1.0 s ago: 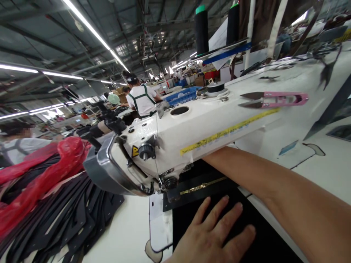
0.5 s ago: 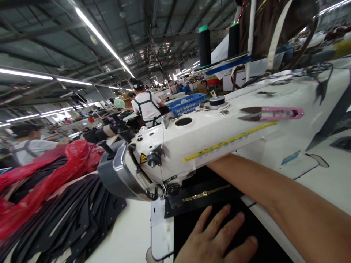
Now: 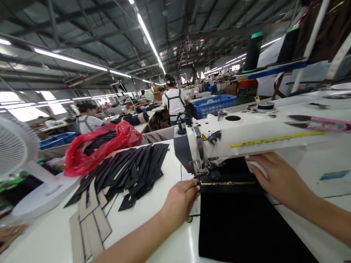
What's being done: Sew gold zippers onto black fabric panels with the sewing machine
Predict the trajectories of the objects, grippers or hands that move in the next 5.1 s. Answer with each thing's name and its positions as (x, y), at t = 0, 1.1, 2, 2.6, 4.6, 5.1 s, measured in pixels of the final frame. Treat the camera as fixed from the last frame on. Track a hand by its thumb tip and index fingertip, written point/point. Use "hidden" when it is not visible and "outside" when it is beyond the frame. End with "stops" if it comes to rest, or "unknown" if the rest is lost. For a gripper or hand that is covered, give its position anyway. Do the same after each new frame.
black fabric panel with gold zipper: (239, 208) (235, 197) (236, 195) (236, 191) (230, 209) (233, 206)
left hand: (196, 194)/(201, 190) (197, 191)/(200, 190) (197, 189)/(200, 190) (196, 187)/(197, 190) (198, 197)/(204, 199) (197, 200)/(203, 196)

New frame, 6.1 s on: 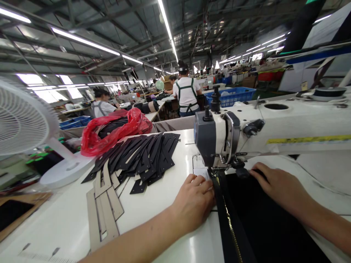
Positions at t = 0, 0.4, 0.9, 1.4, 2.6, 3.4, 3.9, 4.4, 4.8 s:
black fabric panel with gold zipper: (257, 219) (248, 212) (248, 216) (249, 209) (252, 203) (244, 185) (247, 185) (245, 183) (239, 173)
left hand: (215, 198)/(214, 198) (211, 191)/(216, 184) (214, 194)/(219, 191) (214, 190)/(217, 188) (217, 207)/(220, 201) (212, 187)/(216, 187) (218, 202)/(225, 190) (212, 200)/(222, 190) (208, 197)/(214, 190)
right hand: (252, 171)/(254, 172) (231, 192)/(220, 182) (230, 192)/(219, 182) (229, 188)/(217, 178) (233, 211)/(221, 192) (223, 182)/(212, 176) (224, 175)/(224, 177) (224, 174)/(225, 174) (225, 186)/(232, 197)

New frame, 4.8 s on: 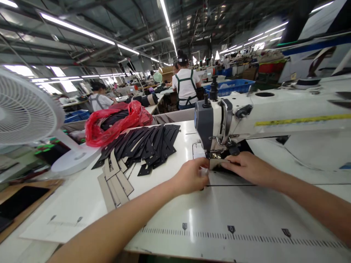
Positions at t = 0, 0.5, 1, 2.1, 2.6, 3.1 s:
black fabric panel with gold zipper: (233, 155) (241, 166) (240, 162) (235, 155) (233, 154) (232, 154)
left hand: (207, 176)/(212, 170) (215, 182)/(216, 184) (213, 175)/(214, 176) (213, 170)/(214, 169) (211, 167)/(213, 171) (211, 166)/(212, 169)
right hand: (221, 166)/(227, 175) (231, 185)/(218, 179) (229, 177)/(216, 172) (226, 168)/(214, 163) (228, 165)/(211, 161) (225, 163)/(212, 160)

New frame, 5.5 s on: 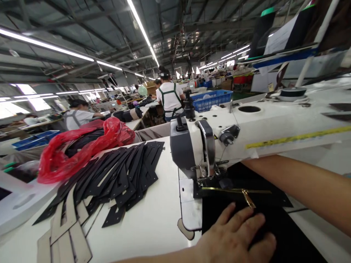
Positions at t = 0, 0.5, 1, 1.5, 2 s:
black fabric panel with gold zipper: (241, 213) (247, 216) (243, 208) (244, 206) (244, 202)
left hand: outside/(274, 239) (198, 207)/(202, 200) (199, 199)/(203, 196) (201, 199)/(204, 198) (200, 193)/(202, 196)

